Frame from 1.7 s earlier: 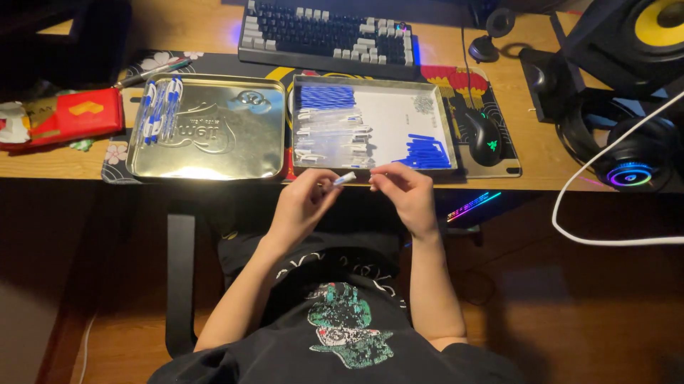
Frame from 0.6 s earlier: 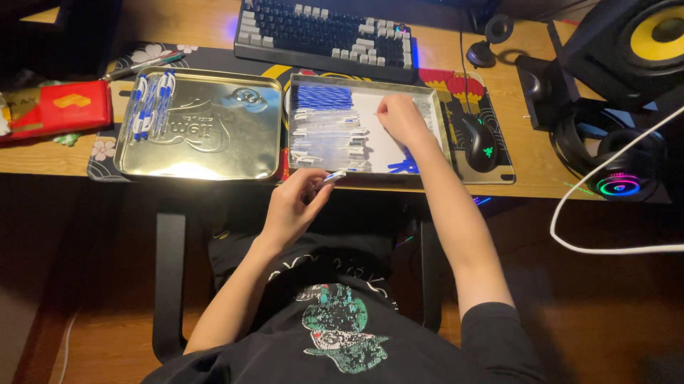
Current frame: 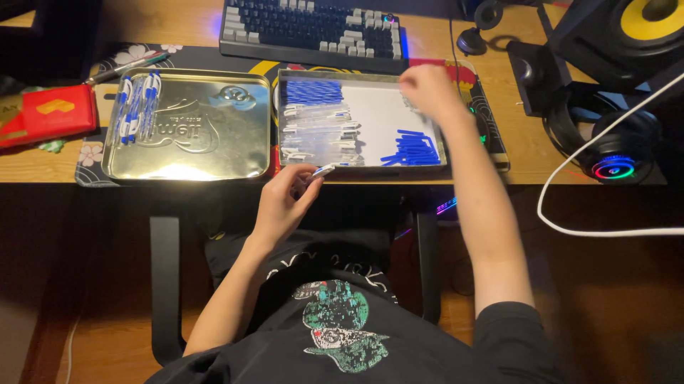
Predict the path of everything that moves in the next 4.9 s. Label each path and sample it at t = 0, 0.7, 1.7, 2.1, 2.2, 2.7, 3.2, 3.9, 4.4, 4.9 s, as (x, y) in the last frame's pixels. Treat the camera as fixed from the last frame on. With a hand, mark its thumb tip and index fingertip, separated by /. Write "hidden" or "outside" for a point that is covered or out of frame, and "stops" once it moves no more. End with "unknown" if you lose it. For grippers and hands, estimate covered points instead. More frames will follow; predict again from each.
clear pen barrel with white clip: (315, 175) (307, 176) (307, 182) (302, 187) (302, 187) (302, 187) (303, 186) (308, 189) (305, 196) (306, 196)
thin blue ink refill: hidden hidden (361, 148) (357, 164) (355, 165) (349, 165) hidden hidden hidden hidden
blue pen plunger: hidden hidden hidden hidden hidden hidden hidden hidden (349, 166) (336, 184)
left hand: (320, 182)/(316, 174) (316, 181)/(313, 167) (317, 188)/(326, 167) (321, 184)/(322, 172) (321, 184)/(322, 173) (322, 186)/(323, 176) (319, 186)/(315, 163) (325, 188)/(324, 167) (330, 191)/(335, 181) (327, 194)/(332, 184)
right hand: (402, 87)/(397, 85) (340, 99)/(339, 94) (396, 127)/(397, 128) (391, 143)/(393, 143) (388, 145)/(390, 144) (383, 147)/(383, 145) (395, 137)/(391, 123) (398, 127)/(402, 129) (354, 158)/(354, 147) (342, 181)/(342, 172)

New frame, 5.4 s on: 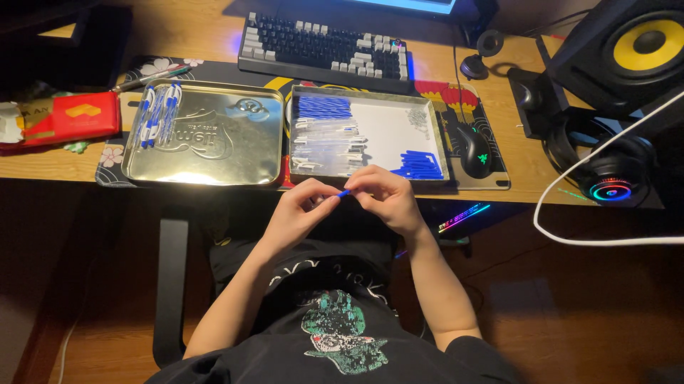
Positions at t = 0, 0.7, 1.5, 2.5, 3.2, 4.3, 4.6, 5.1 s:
clear pen barrel with white clip: (318, 202) (320, 204) (322, 204) (332, 203) (340, 203) (329, 200) stops
blue pen plunger: (344, 193) (344, 196) (348, 197) (358, 195) (367, 205) (363, 199) (359, 204) (366, 200)
right hand: (351, 193)/(349, 186) (353, 196)/(350, 188) (355, 197)/(355, 188) (358, 197)/(359, 188) (350, 228)/(373, 160) (363, 210)/(359, 172) (342, 219)/(345, 170) (374, 213)/(370, 166)

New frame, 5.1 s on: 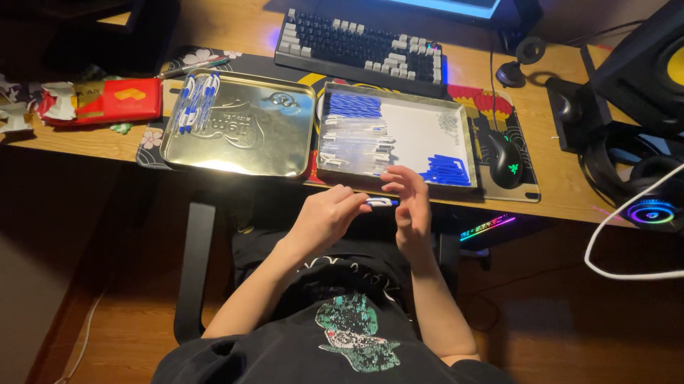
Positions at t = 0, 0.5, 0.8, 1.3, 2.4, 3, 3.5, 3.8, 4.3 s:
clear pen barrel with white clip: (363, 201) (366, 206) (307, 172) (254, 136) (202, 112) (207, 108) (214, 112) stops
left hand: (366, 205)/(366, 200) (373, 211)/(379, 193) (318, 170)/(319, 165) (250, 142)/(248, 134) (213, 124)/(210, 131) (220, 120)/(211, 121) (302, 137)/(307, 127) (319, 138)/(327, 133) (324, 139)/(330, 136)
right hand: (402, 215)/(401, 169) (390, 223)/(391, 163) (418, 211)/(430, 159) (411, 200)/(431, 157) (414, 194)/(437, 155) (429, 189)/(449, 154) (398, 151)/(396, 141) (395, 142)/(390, 133) (392, 150)/(388, 140)

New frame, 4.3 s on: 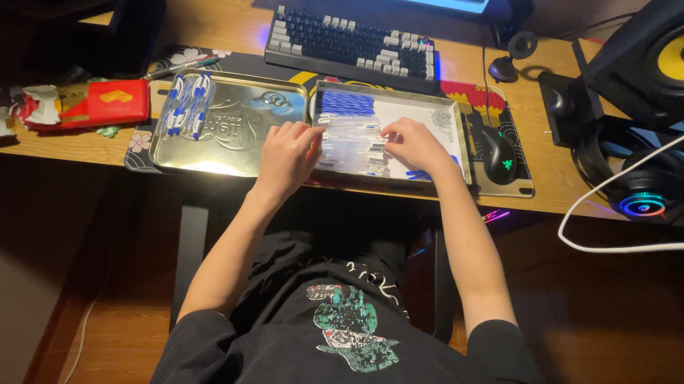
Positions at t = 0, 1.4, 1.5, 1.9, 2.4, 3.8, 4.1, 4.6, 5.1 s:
clear pen barrel with white clip: (353, 130) (335, 167) (339, 172) (338, 173) (341, 175) (333, 181) (330, 177) (316, 165) (316, 165)
left hand: (316, 138)/(323, 134) (338, 171)/(344, 160) (340, 176)/(346, 167) (339, 178)/(346, 169) (342, 181)/(345, 169) (343, 180)/(346, 171) (338, 176)/(337, 169) (320, 168)/(321, 159) (321, 169)/(321, 159)
right hand: (386, 146)/(382, 136) (451, 127)/(447, 128) (450, 133)/(447, 134) (452, 140)/(450, 139) (433, 135)/(436, 139) (350, 176)/(344, 173) (354, 142)/(349, 139) (353, 104)/(355, 105) (354, 103)/(359, 101)

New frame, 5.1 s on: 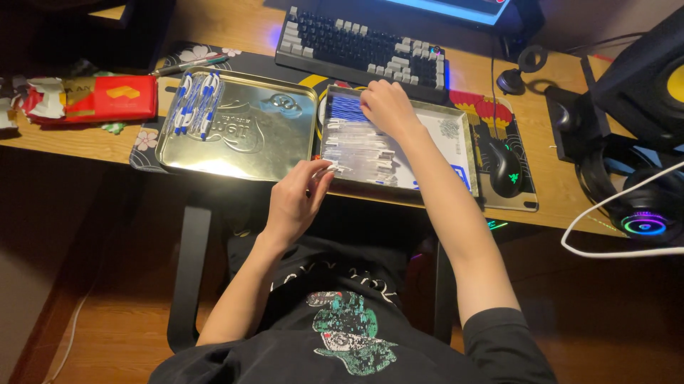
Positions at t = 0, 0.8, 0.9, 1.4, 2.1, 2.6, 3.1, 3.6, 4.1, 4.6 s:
clear pen barrel with white clip: (325, 171) (329, 179) (331, 179) (340, 207) (340, 205) (343, 201) (344, 201) (342, 204) (358, 213) (350, 211)
thin blue ink refill: hidden (402, 170) (404, 181) (404, 207) (380, 201) hidden hidden hidden hidden hidden
blue pen plunger: hidden hidden hidden hidden hidden hidden hidden (441, 143) (388, 198) (377, 204)
left hand: (330, 175)/(331, 165) (335, 185)/(346, 170) (338, 187)/(348, 173) (361, 211)/(363, 205) (362, 208)/(362, 202) (364, 203)/(366, 195) (363, 202)/(368, 194) (362, 203)/(366, 195) (376, 216)/(379, 207) (373, 209)/(377, 200)
right hand: (362, 107)/(367, 105) (387, 216)/(395, 166) (412, 215)/(397, 178) (454, 205)/(405, 211) (424, 194)/(391, 196) (455, 152)/(451, 149) (445, 160)/(444, 160) (438, 150)/(440, 143) (390, 194)/(393, 184) (381, 203)/(385, 193)

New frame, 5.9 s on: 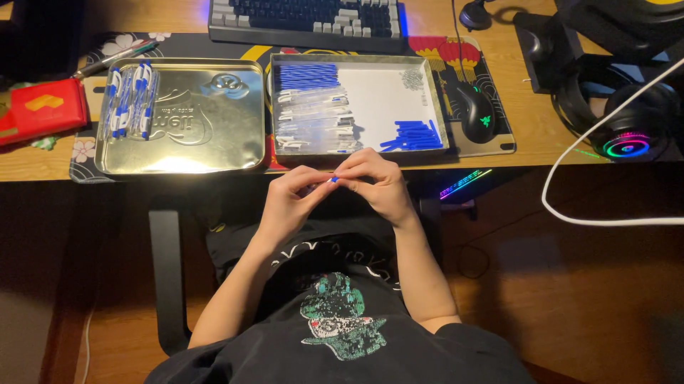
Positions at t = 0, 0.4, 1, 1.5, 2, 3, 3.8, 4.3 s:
clear pen barrel with white clip: (313, 187) (318, 183) (308, 188) (304, 175) (320, 186) (218, 128) (156, 89) (157, 84)
blue pen plunger: (335, 180) (340, 175) (347, 187) (337, 169) (351, 181) (237, 108) hidden hidden
left hand: (338, 186)/(338, 176) (332, 185)/(332, 173) (335, 187)/(338, 181) (319, 178)/(319, 168) (335, 187)/(335, 178) (220, 137)/(222, 118) (174, 103)/(174, 107) (169, 94)/(167, 101)
right hand: (335, 184)/(337, 177) (341, 178)/(342, 167) (329, 212)/(353, 133) (365, 192)/(390, 123) (342, 202)/(346, 136) (361, 174)/(375, 126) (366, 159)/(379, 123) (365, 160)/(377, 125)

